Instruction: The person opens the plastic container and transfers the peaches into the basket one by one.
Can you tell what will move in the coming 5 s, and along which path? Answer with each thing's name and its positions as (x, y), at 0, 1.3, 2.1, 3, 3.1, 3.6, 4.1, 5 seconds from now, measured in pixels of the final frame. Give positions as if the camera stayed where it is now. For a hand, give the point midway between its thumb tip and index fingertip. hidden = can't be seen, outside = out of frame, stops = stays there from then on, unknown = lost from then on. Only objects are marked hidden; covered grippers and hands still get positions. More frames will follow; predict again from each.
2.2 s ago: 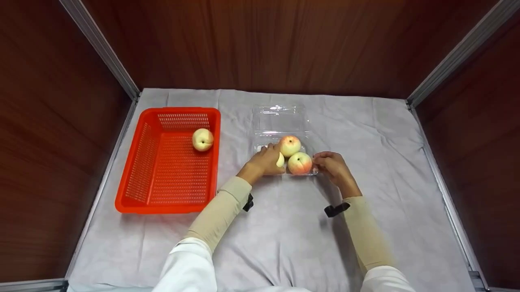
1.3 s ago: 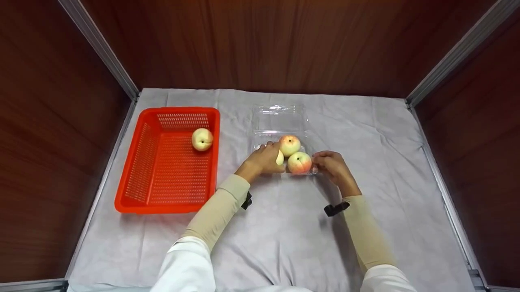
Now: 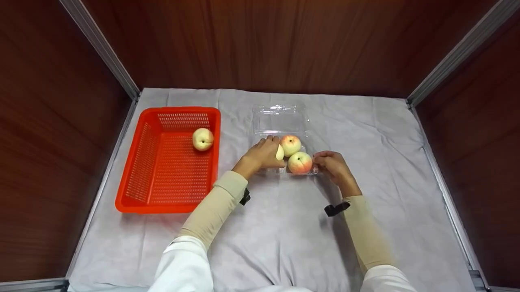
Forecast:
pale yellow peach: (273, 152) (270, 147) (269, 143) (263, 137) (263, 137) (259, 134) (255, 132) (249, 128)
left hand: (286, 152) (282, 145) (280, 142) (276, 135) (275, 134) (272, 132) (268, 131) (261, 125)

